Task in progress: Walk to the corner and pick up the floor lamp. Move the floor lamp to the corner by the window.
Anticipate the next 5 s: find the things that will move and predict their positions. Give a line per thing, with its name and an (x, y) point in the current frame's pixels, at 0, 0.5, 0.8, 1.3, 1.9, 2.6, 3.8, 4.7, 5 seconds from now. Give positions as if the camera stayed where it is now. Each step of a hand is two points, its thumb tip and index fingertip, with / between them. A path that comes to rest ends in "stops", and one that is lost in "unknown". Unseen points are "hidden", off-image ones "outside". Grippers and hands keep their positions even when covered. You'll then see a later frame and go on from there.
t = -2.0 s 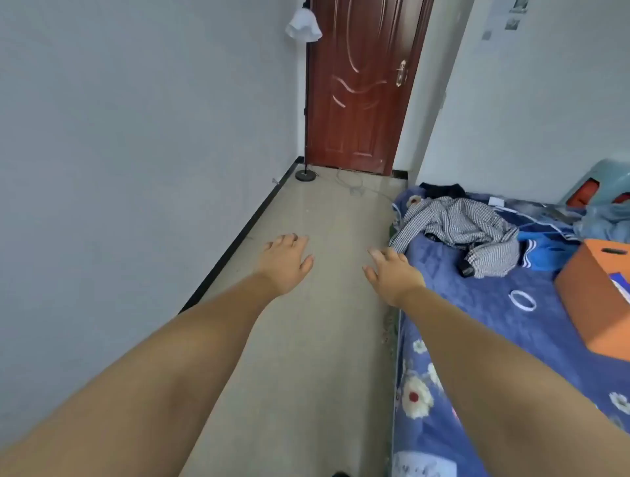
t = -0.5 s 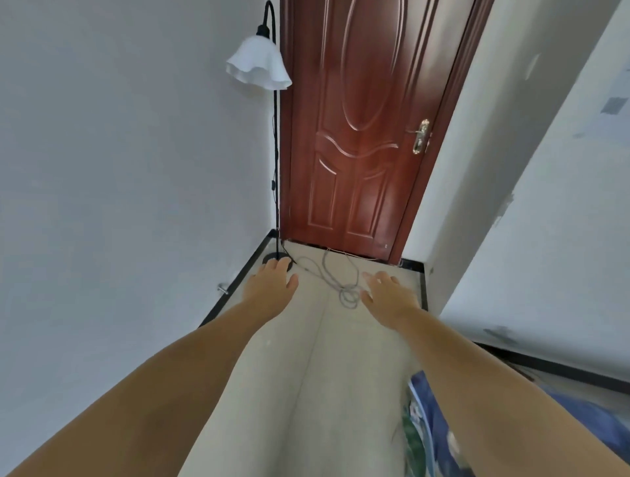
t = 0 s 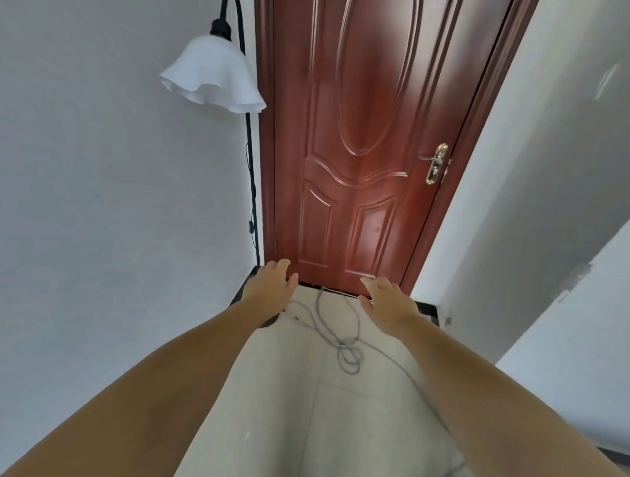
black floor lamp with white shade: (251, 167) (251, 167) (251, 167) (251, 167) (251, 167) (249, 184) (234, 217) hidden hidden
black lamp power cord with switch and plug: (251, 229) (251, 229) (251, 229) (251, 229) (254, 238) (250, 214) (212, 248) hidden hidden
left hand: (294, 273)/(287, 263) (297, 222)/(289, 221) (287, 221)/(279, 223) (260, 241)/(250, 241) (253, 238)/(257, 236) (256, 214)/(254, 215) (223, 243)/(243, 240) unknown
right hand: (363, 296)/(364, 277) (335, 228)/(335, 221) (317, 223)/(314, 219) (286, 243)/(285, 241) (270, 263)/(273, 263) (256, 240)/(252, 240) (246, 288)/(250, 292) outside unknown

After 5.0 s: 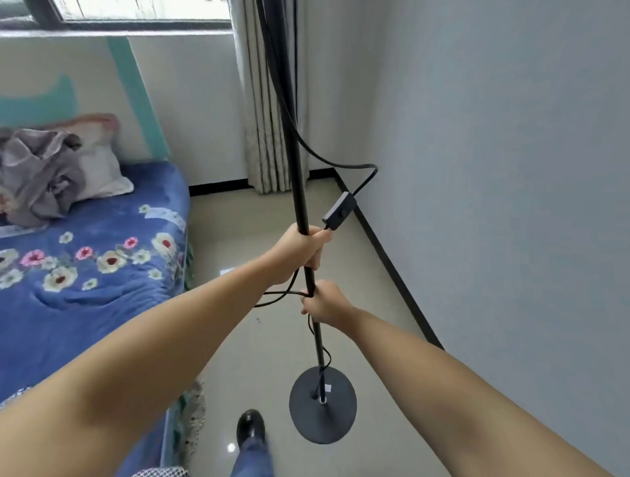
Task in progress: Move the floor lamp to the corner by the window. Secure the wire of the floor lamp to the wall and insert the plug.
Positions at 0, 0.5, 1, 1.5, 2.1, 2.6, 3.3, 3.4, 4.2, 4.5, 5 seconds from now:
black floor lamp with white shade: (300, 207) (277, 101) (294, 71) (318, 71) (337, 94) (336, 110) (331, 127) stops
black lamp power cord with switch and plug: (328, 228) (292, 121) (304, 85) (323, 82) (339, 97) (335, 94) (344, 138) (345, 137) (352, 141) (355, 136) (357, 134)
left hand: (328, 234)/(315, 248) (292, 124)/(280, 125) (305, 86)/(295, 86) (323, 80)/(315, 82) (339, 95)/(333, 97) (338, 92)/(334, 96) (346, 134)/(346, 142) (347, 133)/(347, 140) (352, 136)/(352, 137) (353, 134)/(352, 135) (355, 137)/(357, 138)
right hand: (309, 298)/(306, 305) (278, 172)/(279, 176) (291, 122)/(293, 123) (308, 106)/(308, 111) (326, 119)/(326, 118) (329, 117)/(332, 123) (339, 159)/(341, 160) (341, 152)/(343, 155) (352, 141)/(352, 145) (354, 133)/(353, 135) (357, 134)/(357, 136)

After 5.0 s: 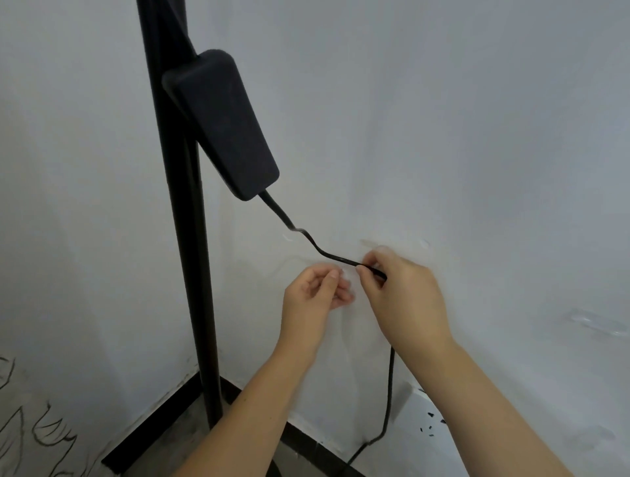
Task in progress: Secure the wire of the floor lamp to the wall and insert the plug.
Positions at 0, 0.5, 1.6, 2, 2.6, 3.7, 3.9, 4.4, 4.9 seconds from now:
black lamp power cord with switch and plug: (345, 261) (353, 272) (354, 273) (358, 285) (378, 286) (494, 296) (494, 303) (496, 308) (507, 308)
left hand: (333, 274)/(343, 275) (345, 263)/(346, 269) (340, 264)/(345, 265) (339, 263)/(343, 268) (340, 265)/(346, 271) (347, 268)/(350, 271) (345, 267)/(347, 270) (342, 270)/(346, 271) (347, 266)/(350, 275)
right hand: (363, 264)/(366, 271) (362, 276)/(368, 285) (366, 273)/(370, 287) (370, 295)/(358, 320) (389, 296)/(375, 329) (614, 308)/outside (604, 317)/outside (597, 307)/outside outside/(617, 382)

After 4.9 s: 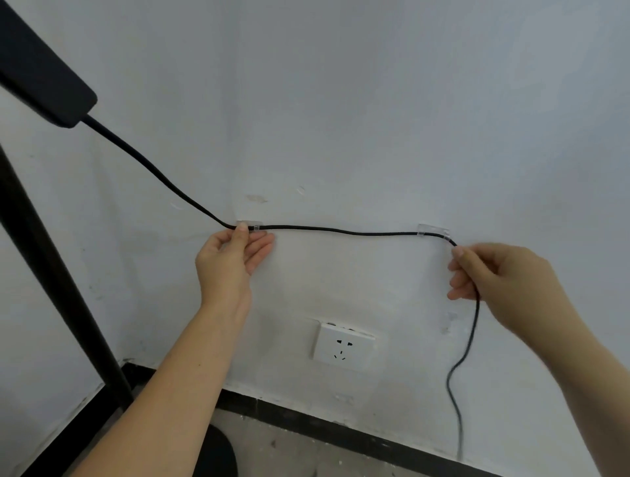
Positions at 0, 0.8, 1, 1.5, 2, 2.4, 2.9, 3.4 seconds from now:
black lamp power cord with switch and plug: (374, 234) (385, 229) (388, 229) (378, 229) stops
left hand: (242, 224)/(246, 232) (247, 223)/(252, 227) (248, 223)/(252, 227) (251, 223)/(258, 228) (251, 220)/(260, 236) stops
right hand: (455, 247)/(448, 273) (449, 319)/(442, 351) (460, 334)/(446, 346) (399, 372)/(391, 383) (360, 433)/(360, 442) (368, 405)/(365, 402) (363, 404)/(363, 409) (359, 404)/(357, 405)

